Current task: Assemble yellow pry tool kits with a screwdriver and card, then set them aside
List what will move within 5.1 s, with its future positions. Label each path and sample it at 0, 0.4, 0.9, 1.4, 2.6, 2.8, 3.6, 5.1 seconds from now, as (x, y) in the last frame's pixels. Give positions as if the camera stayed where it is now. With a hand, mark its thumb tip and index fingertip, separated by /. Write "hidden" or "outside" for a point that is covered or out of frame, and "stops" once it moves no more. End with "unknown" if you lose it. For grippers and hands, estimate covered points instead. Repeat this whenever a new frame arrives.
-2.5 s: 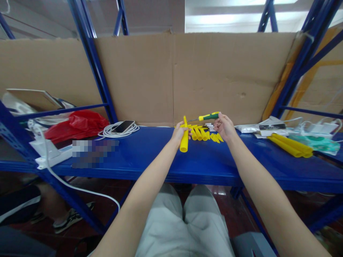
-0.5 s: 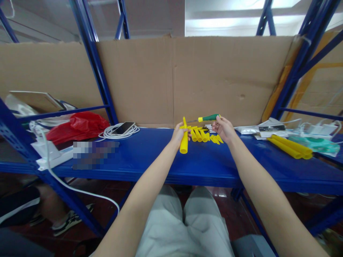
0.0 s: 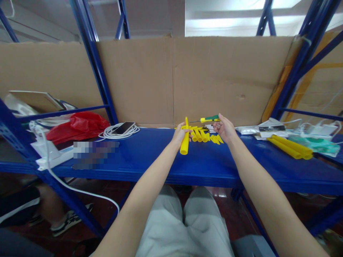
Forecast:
yellow T-shaped scraper: (185, 139) (186, 139) (187, 139) (188, 141) (187, 144) (186, 144) stops
green and yellow screwdriver: (208, 119) (209, 120) (211, 120) (212, 121) (205, 139) (204, 141) stops
left hand: (189, 130)/(186, 122) (190, 130)/(186, 122) (191, 130)/(187, 121) (191, 130)/(188, 121) (191, 140)/(184, 126) (190, 139)/(185, 127) (188, 139)/(185, 130) (187, 136)/(189, 131)

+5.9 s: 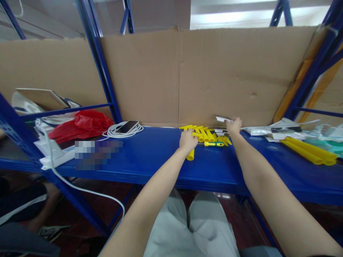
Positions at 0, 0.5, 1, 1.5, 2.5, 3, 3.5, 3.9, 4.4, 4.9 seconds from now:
yellow T-shaped scraper: (191, 148) (190, 146) (191, 146) (190, 147) (190, 146) (190, 147) (191, 145) (191, 136) (180, 128) (192, 131)
black and white folded card: (223, 119) (228, 117) (233, 115) (232, 110) (241, 108) (242, 108) (227, 115) (227, 113) (209, 121) (202, 125)
left hand: (194, 136)/(194, 131) (192, 135)/(193, 130) (191, 135)/(191, 130) (190, 135)/(191, 130) (191, 135)/(192, 130) (190, 136)/(191, 132) (193, 139)/(192, 138) (191, 129)/(192, 128) (173, 125)/(174, 125) (185, 124)/(186, 125)

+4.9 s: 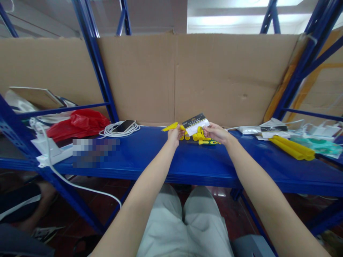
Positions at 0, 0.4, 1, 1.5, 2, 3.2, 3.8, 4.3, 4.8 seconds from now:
yellow T-shaped scraper: (186, 131) (190, 132) (196, 139) (196, 140) (198, 140) (197, 144) (197, 145) (201, 145) (203, 144)
black and white folded card: (196, 124) (193, 126) (193, 126) (192, 124) (194, 121) (194, 128) (191, 130) stops
left hand: (180, 124)/(181, 125) (183, 125)/(183, 127) (190, 127)/(188, 127) (182, 125)/(183, 126) (185, 119)/(185, 123) (184, 128)/(183, 124) (185, 129)/(185, 128) stops
right hand: (200, 127)/(204, 127) (198, 130)/(198, 127) (195, 131)/(195, 129) (196, 130)/(196, 128) (198, 127)/(199, 125) (199, 128)/(199, 128) (198, 128)/(200, 129) (192, 138)/(193, 133) (193, 138)/(187, 131)

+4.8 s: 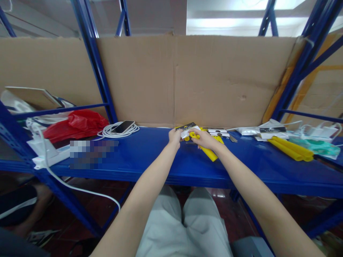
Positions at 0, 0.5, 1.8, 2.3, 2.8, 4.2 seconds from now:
yellow T-shaped scraper: (203, 145) (203, 144) (235, 129) (277, 143) hidden (277, 146)
black and white folded card: (188, 129) (188, 128) (236, 111) (268, 129) hidden (265, 134)
right hand: (193, 139)/(186, 132) (193, 138)/(184, 137) (232, 126)/(229, 120) (265, 138)/(262, 136) unknown

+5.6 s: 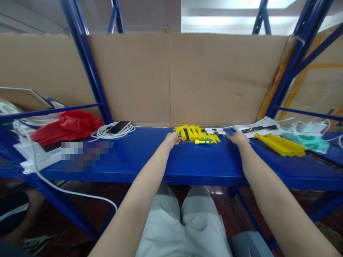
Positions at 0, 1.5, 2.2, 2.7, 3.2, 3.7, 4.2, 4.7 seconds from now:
yellow T-shaped scraper: (177, 131) (170, 121) (175, 132) (185, 138) stops
silver scraper blade: hidden hidden (230, 129) (225, 125) (194, 128) (195, 128) stops
left hand: (180, 134)/(180, 133) (179, 130)/(175, 126) (179, 130)/(177, 126) (191, 138)/(191, 136) stops

